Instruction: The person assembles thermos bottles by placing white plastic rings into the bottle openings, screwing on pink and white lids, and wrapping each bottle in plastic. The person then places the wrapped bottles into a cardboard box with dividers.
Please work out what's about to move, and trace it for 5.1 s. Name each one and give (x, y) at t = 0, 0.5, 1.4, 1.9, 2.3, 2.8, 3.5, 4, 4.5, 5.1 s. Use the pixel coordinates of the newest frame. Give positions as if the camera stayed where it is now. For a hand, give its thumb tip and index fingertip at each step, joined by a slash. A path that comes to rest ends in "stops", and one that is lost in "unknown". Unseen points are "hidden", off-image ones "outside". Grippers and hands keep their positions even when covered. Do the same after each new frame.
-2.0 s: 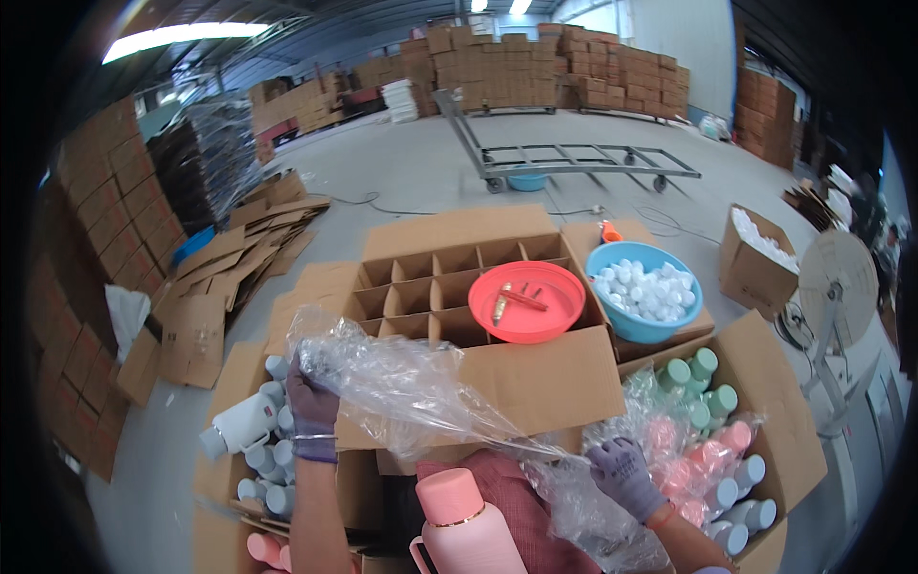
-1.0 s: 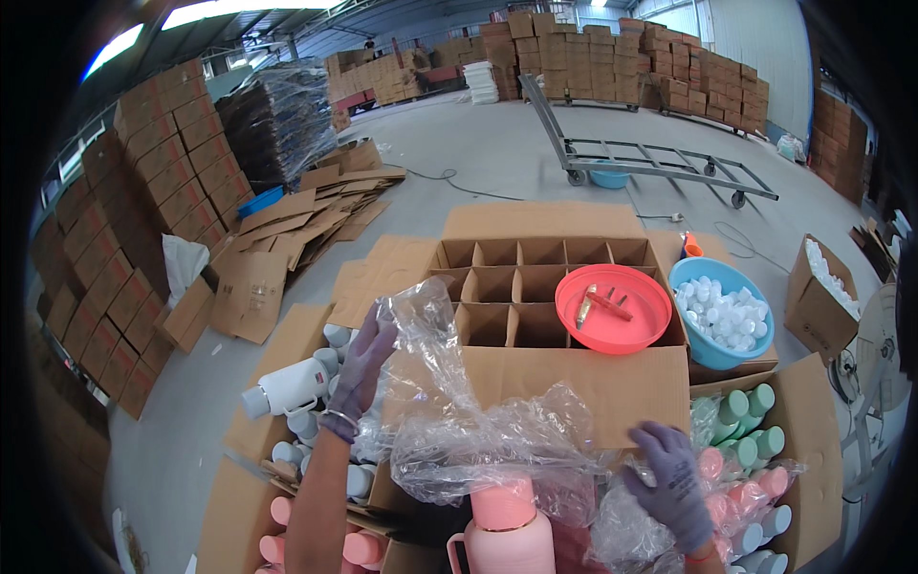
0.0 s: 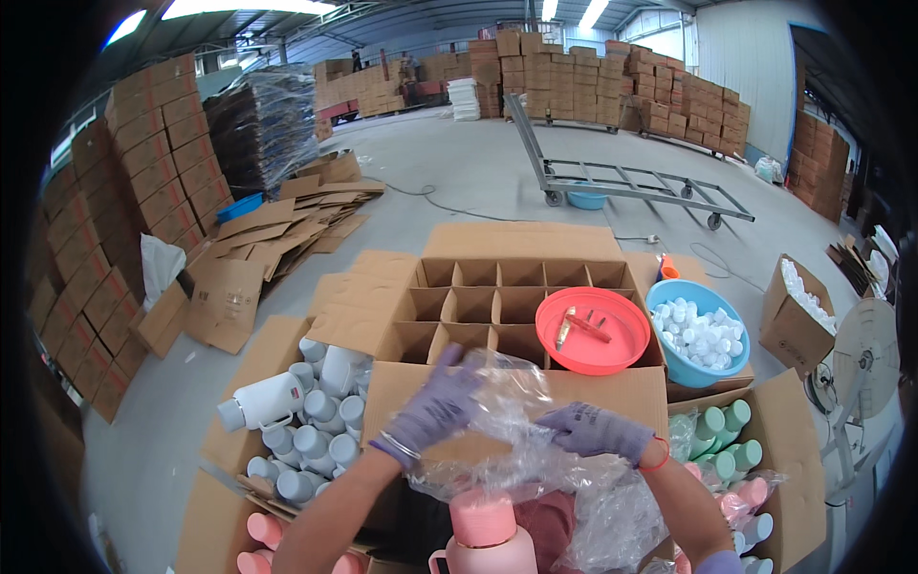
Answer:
clear plastic bag: (499, 416) (493, 377) (441, 386) (478, 349) (482, 392) (463, 494) outside outside outside hidden
pink thermos bottle: (488, 545) (488, 545) (488, 545) (488, 545) (488, 545) (488, 545) outside outside outside hidden
red round tray with tools: (592, 330) (592, 330) (592, 330) (592, 330) (592, 330) (592, 330) (592, 330) (592, 330) (587, 328) (713, 341)
left hand: (468, 420)/(469, 405) (479, 397)/(482, 390) (439, 452)/(451, 419) (441, 389)/(427, 348) (472, 450)/(449, 405) (441, 554)/(449, 538) outside outside outside (447, 396)/(433, 367)
right hand: (553, 437)/(538, 425) (556, 456)/(547, 447) (496, 363)/(490, 370) (533, 404)/(522, 398) (506, 438)/(498, 429) (549, 568)/(549, 553) outside outside (551, 382)/(550, 350) (703, 369)/(706, 367)

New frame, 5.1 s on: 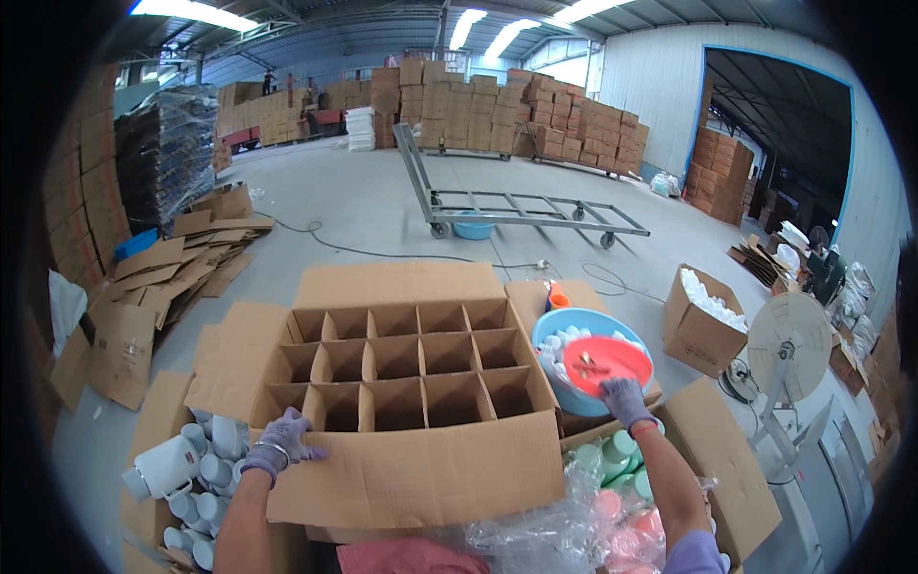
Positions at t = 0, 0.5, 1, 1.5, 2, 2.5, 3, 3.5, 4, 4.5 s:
empty cardboard box with dividers: (406, 390) (388, 379) (366, 374) (311, 351) (311, 357) (315, 359) (344, 363) (367, 393) (364, 379) (266, 326)
white foam sheet: hidden hidden hidden (411, 418) (405, 366) (407, 364) (506, 382) (551, 302) (501, 371) (428, 303)
left hand: (327, 458)/(309, 427) (303, 458)/(275, 434) (275, 320)/(257, 336) (355, 523)/(345, 460) (299, 386)/(304, 415) (332, 330)/(326, 365) (391, 354)/(361, 345) (384, 456)/(376, 435) (305, 422)/(313, 420) (191, 462)/(158, 412)
right hand: (599, 395)/(602, 392) (500, 510)/(493, 495) (447, 508)/(446, 485) (380, 448)/(361, 448) (385, 391)/(390, 376) (408, 399)/(417, 371) (564, 412)/(558, 402) (540, 425)/(547, 395) (475, 458)/(491, 436) (379, 407)/(395, 380)

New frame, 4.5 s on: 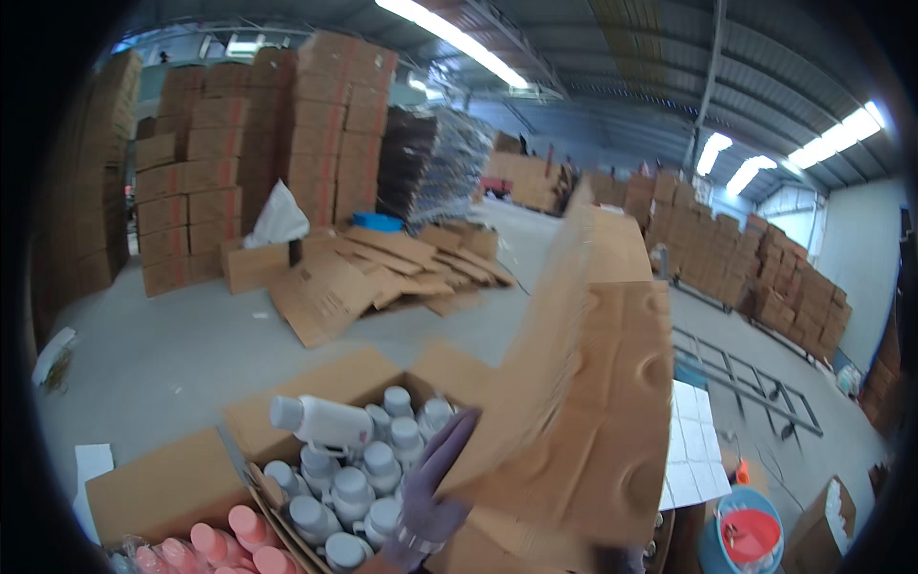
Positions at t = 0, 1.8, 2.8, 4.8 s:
empty cardboard box with dividers: (574, 402) (367, 291) stops
left hand: (468, 484)/(460, 424) (335, 548)/(344, 536) (486, 547)/(492, 543) unknown
right hand: (609, 508)/(624, 491) outside unknown

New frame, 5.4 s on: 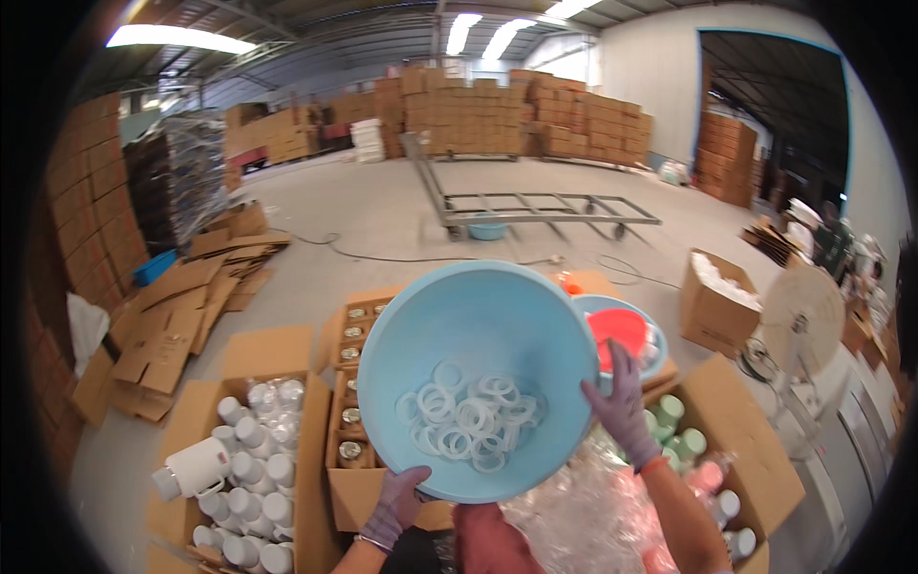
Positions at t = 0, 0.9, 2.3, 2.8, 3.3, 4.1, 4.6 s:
blue basin of plastic rings: (478, 380) (419, 330) (412, 319) stops
bunch of white plastic rings: (473, 416) (448, 339) (476, 418) (496, 433) stops
white plastic ring: hidden hidden (448, 416) (448, 413) (427, 430) (395, 455) (399, 441)
left hand: (429, 473)/(431, 449) (405, 372)/(410, 367) (405, 431)/(403, 412) (438, 424)/(443, 425) (416, 466)/(432, 465) (389, 467)/(382, 459) (405, 462)/(408, 466)
right hand: (582, 391)/(607, 347) (450, 333)/(452, 323) (473, 402)/(473, 397) (489, 414)/(488, 416) (483, 425)/(487, 416) stops

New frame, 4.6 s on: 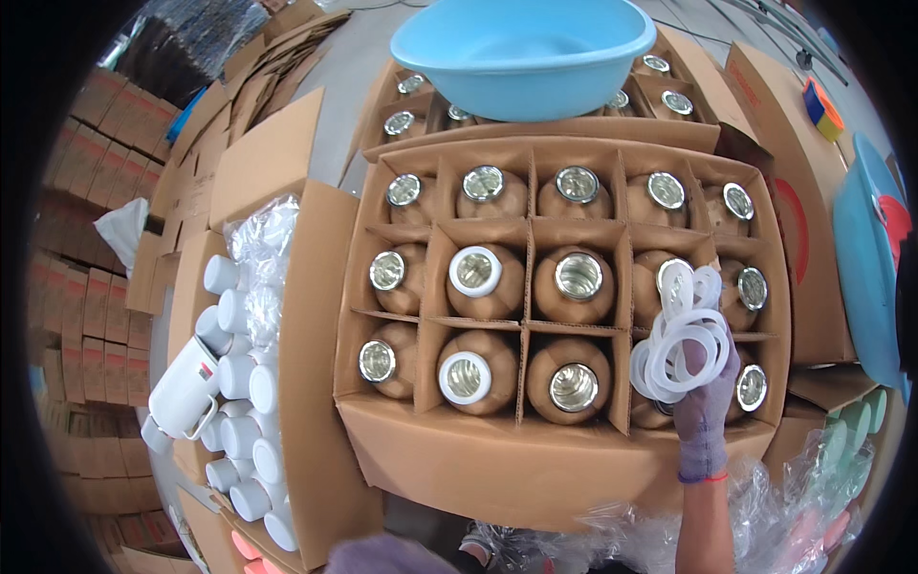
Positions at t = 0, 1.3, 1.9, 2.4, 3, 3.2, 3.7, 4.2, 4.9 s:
bunch of white plastic rings: (681, 336) (676, 332) (670, 338) (672, 339) (674, 319) (653, 330) (661, 342) (658, 343) (667, 341)
white plastic ring: hidden hidden (384, 271) (391, 273) (404, 263) stops
white plastic ring: hidden hidden hidden hidden hidden (645, 296) (578, 277) (594, 274) (594, 274)
white plastic ring: hidden hidden hidden hidden hidden hidden (598, 283) (607, 237) (579, 184)
left hand: (454, 550)/(464, 550) (653, 396)/(657, 366) (370, 276)/(374, 280) (387, 283)/(388, 288) (674, 369)/(675, 344) (612, 295)/(610, 298) (560, 284)/(541, 276) (586, 251)/(586, 240) (604, 250)/(605, 223)
right hand: (685, 340)/(693, 312) (672, 339)/(678, 315) (677, 331)/(676, 313) (675, 334)/(675, 313) (667, 337)/(668, 314) (662, 334)/(661, 316) (668, 331)/(662, 317) (666, 332)/(662, 315) (681, 328)/(675, 314)

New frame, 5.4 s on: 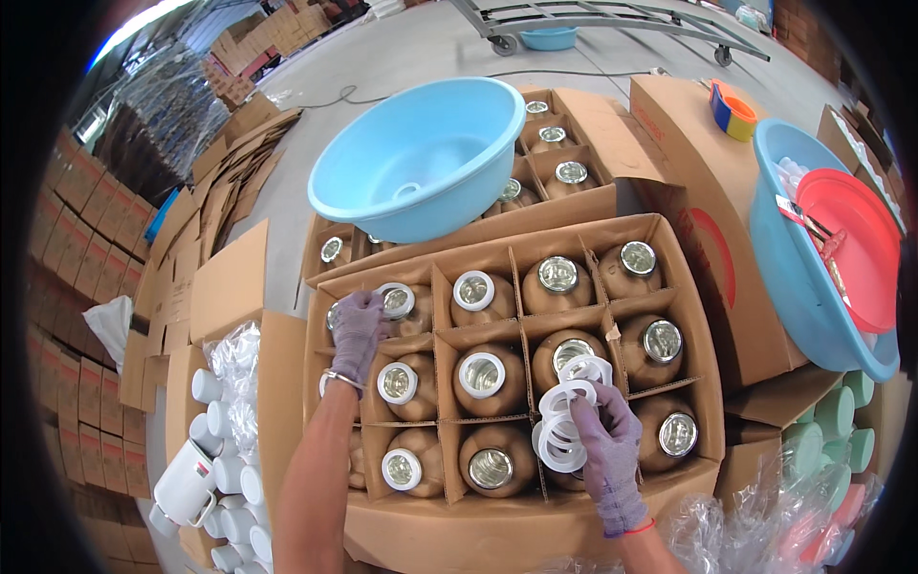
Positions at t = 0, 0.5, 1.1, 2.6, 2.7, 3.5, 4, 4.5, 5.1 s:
bunch of white plastic rings: (569, 416) (568, 415) (567, 414) (566, 417) (564, 417) (570, 443) (581, 492) (606, 486) (622, 489)
white plastic ring: hidden hidden hidden hidden hidden (512, 442) (516, 451) (600, 429) (622, 428)
left hand: (384, 294)/(386, 298) (383, 297)/(376, 297) (411, 299)/(407, 280) (343, 350)/(340, 322) (401, 354)/(398, 326) (480, 478)/(475, 467) (494, 488)/(488, 473) (493, 497)/(494, 474) (486, 494)/(496, 435)
right hand: (572, 404)/(571, 388) (570, 406)/(569, 389) (568, 406)/(568, 389) (564, 411)/(563, 392) (561, 413)/(561, 392) (584, 415)/(579, 396) (579, 453)/(567, 422) (594, 465)/(586, 448) (626, 458)/(615, 442)

